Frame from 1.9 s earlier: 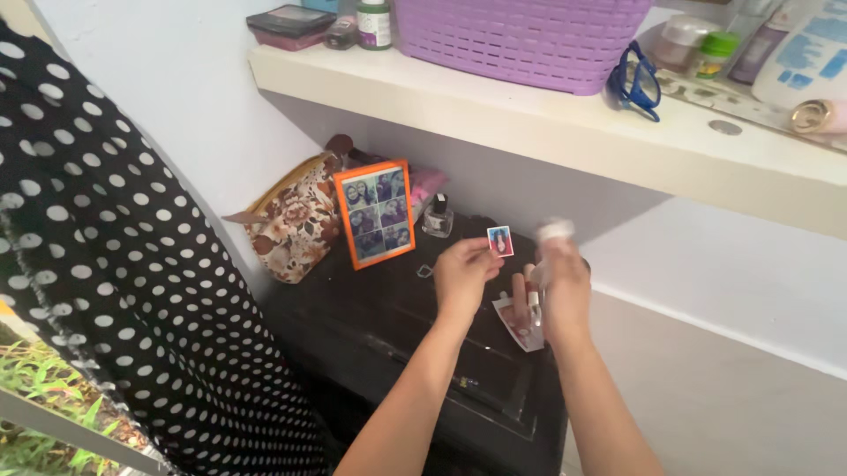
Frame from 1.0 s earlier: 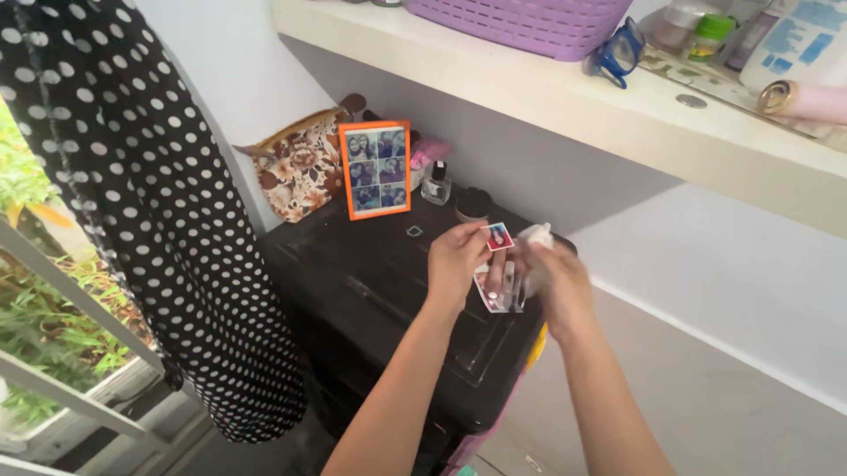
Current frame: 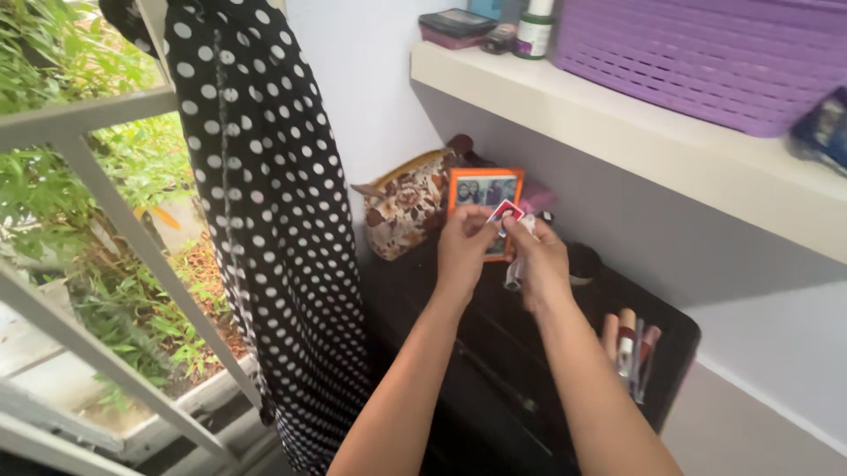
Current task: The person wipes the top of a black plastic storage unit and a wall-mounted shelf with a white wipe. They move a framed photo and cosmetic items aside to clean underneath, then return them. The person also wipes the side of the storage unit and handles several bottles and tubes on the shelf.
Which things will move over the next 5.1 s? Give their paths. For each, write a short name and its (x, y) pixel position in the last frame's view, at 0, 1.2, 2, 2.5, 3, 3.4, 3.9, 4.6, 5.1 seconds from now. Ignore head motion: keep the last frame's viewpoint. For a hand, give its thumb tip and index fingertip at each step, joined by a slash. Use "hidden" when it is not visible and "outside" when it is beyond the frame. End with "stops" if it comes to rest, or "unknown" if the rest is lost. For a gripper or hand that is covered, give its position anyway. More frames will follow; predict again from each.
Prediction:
white wipe: (517, 262) (491, 205) (564, 243) (576, 262) (617, 278) (630, 305) (722, 362) (693, 345) (705, 343)
small red portrait photo: (506, 213) (471, 194) stops
left hand: (495, 225)/(491, 216) (457, 183)/(464, 172) (457, 180)/(458, 167) (469, 183)/(468, 157) (520, 292)/(519, 284) (591, 300)/(578, 284) (650, 369)/(652, 373) (512, 296)/(498, 283) (532, 295)/(520, 273)
right hand: (506, 218)/(507, 222) (472, 199)/(481, 196) (582, 213)/(574, 205) (574, 248)/(587, 231) (619, 263)/(631, 248) (633, 295)/(637, 278) (731, 351)/(731, 330) (704, 333)/(705, 312) (716, 330)/(716, 311)

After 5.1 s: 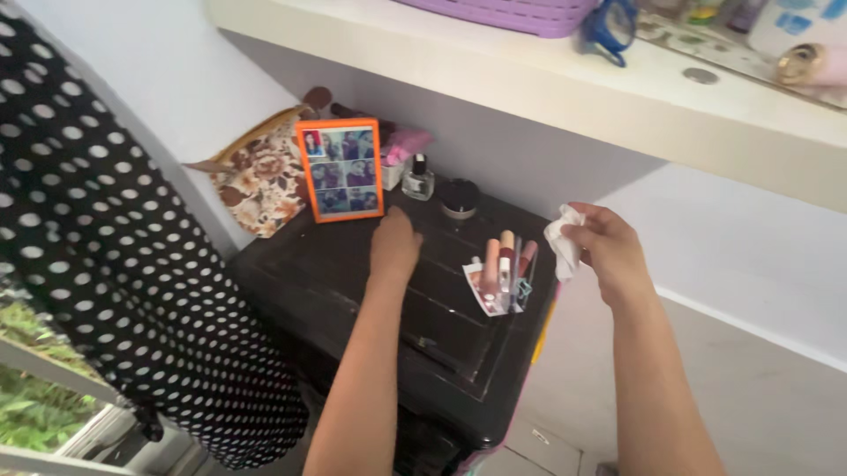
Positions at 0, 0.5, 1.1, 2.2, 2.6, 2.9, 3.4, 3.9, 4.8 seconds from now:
white wipe: (564, 241) (643, 318) (632, 297) (465, 293) (638, 299) (674, 315) (468, 310) (498, 290) (555, 239)
black makeup pencil: (383, 312) (383, 312) (383, 312) (383, 312) (383, 312) (383, 312) hidden hidden (496, 322)
left hand: (418, 233)/(403, 214) (606, 306)/(601, 304) (603, 277)/(602, 278) (421, 297)/(417, 286) (603, 304)/(599, 300) (612, 315)/(631, 308) (404, 329)/(408, 307) (418, 323)/(429, 304) (511, 253)/(505, 235)
right hand: (569, 227)/(570, 210) (642, 306)/(645, 288) (636, 290)/(638, 262) (461, 273)/(449, 255) (639, 277)/(628, 263) (681, 290)/(669, 278) (461, 292)/(446, 278) (496, 272)/(481, 256) (572, 236)/(561, 233)

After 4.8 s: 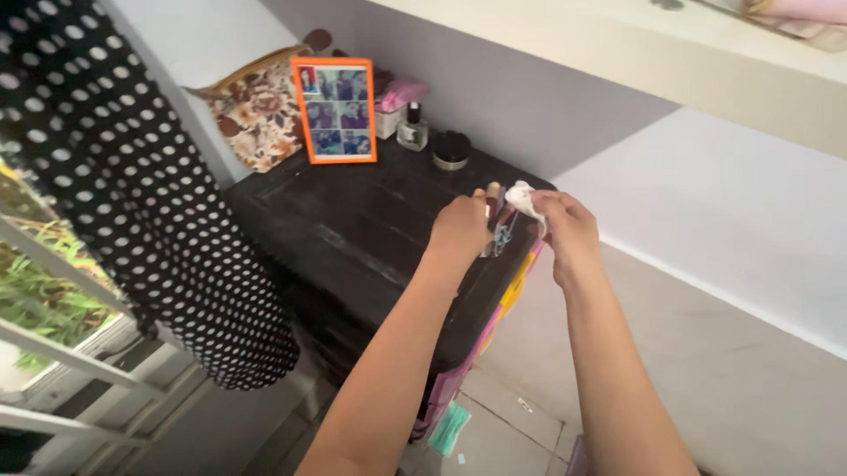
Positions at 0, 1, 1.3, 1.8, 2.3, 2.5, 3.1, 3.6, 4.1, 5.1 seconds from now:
white wipe: (524, 202) (363, 196) (374, 194) (375, 198) (321, 194) (339, 203) (338, 207) (311, 197) (348, 228) (283, 198)
left hand: (486, 218)/(483, 201) (354, 164)/(356, 157) (335, 165)/(334, 158) (291, 164)/(294, 167) (280, 168)/(280, 166) (290, 182)/(291, 181) (290, 187)/(295, 191) (269, 176)/(262, 174) (277, 233)/(280, 229) (239, 156)/(263, 161)
right hand: (539, 199)/(532, 198) (364, 180)/(371, 168) (389, 182)/(396, 166) (334, 225)/(365, 199) (302, 230)/(316, 203) (319, 231)/(336, 209) (318, 225)/(332, 217) (313, 203)/(315, 199) (355, 220)/(358, 213) (259, 236)/(248, 212)

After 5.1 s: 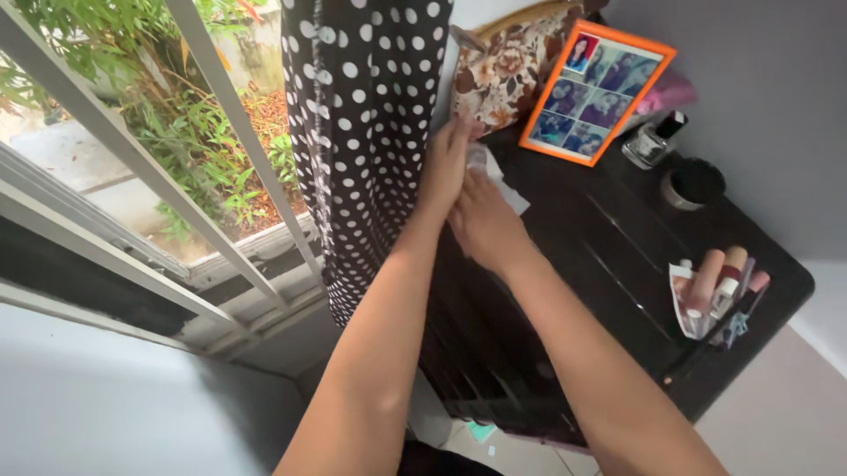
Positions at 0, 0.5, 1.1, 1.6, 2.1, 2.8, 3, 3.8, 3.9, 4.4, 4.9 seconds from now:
white wipe: (491, 178) (522, 259) (474, 188) (484, 189) (490, 182) (558, 274) (532, 237) (587, 306) (600, 315) (587, 291) (588, 290)
left hand: (463, 117)/(476, 128) (460, 121)/(477, 128) (426, 119)/(462, 131) (428, 119)/(464, 129) (435, 121)/(462, 130) (524, 151)/(533, 167) (524, 153)/(540, 166) (587, 260)/(607, 242) (588, 304)/(606, 283) (559, 288)/(569, 280) (564, 290)/(572, 281)
right hand: (451, 211)/(448, 181) (502, 302)/(506, 254) (448, 221)/(458, 185) (453, 221)/(465, 186) (462, 207)/(467, 178) (533, 320)/(542, 277) (492, 269)/(498, 236) (596, 324)/(581, 289) (627, 315)/(621, 280) (617, 361)/(621, 351) (628, 351)/(627, 336)

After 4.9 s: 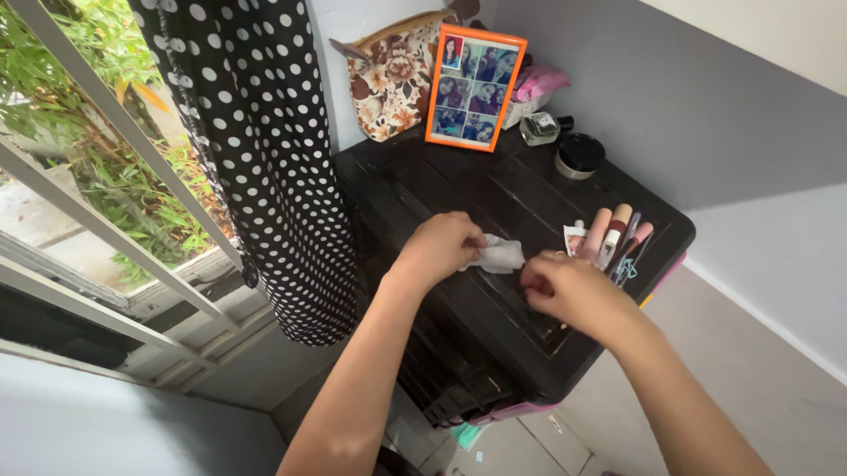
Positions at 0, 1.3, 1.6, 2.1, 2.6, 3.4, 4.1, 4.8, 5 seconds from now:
white wipe: (496, 254) (495, 252) (497, 253) (493, 250) (495, 253) (509, 273) (512, 279) (523, 293) (549, 319)
left hand: (475, 257)/(482, 248) (476, 255)/(482, 245) (474, 255)/(480, 245) (475, 254)/(479, 245) (474, 254)/(481, 245) (493, 290)/(488, 279) (503, 292)/(499, 277) (507, 295)/(514, 291) (537, 317)/(541, 319)
right hand: (531, 299)/(530, 287) (524, 297)/(519, 283) (534, 296)/(526, 283) (520, 303)/(502, 280) (521, 305)/(519, 293) (519, 296)/(523, 282) (518, 300)/(524, 289) (566, 273)/(566, 266) (552, 266)/(552, 262)

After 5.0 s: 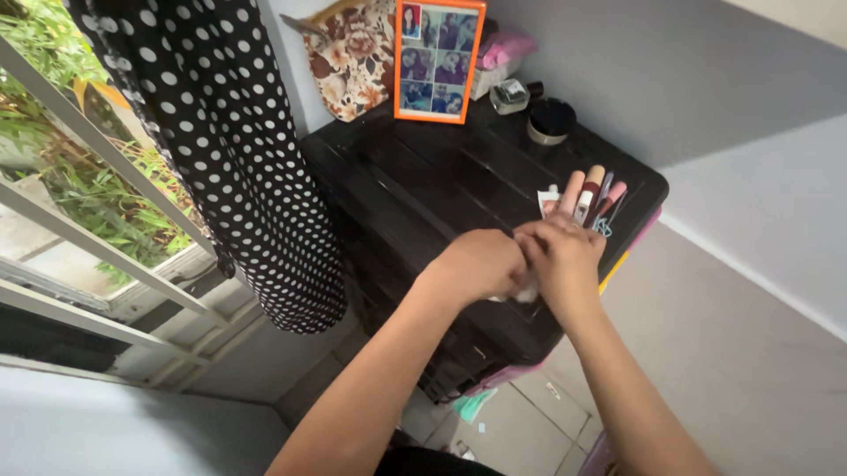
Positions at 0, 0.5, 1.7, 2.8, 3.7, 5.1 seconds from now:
white wipe: (523, 291) (485, 265) (341, 144) (410, 183) (486, 193) (436, 160)
left hand: (511, 290)/(515, 291) (472, 264)/(474, 262) (338, 153)/(344, 152) (414, 200)/(413, 193) (484, 195)/(491, 189) (457, 172)/(457, 170)
right hand: (522, 238)/(523, 234) (520, 240)/(518, 233) (491, 222)/(493, 216) (530, 198)/(532, 196) (549, 206)/(552, 203) (545, 215)/(555, 209)

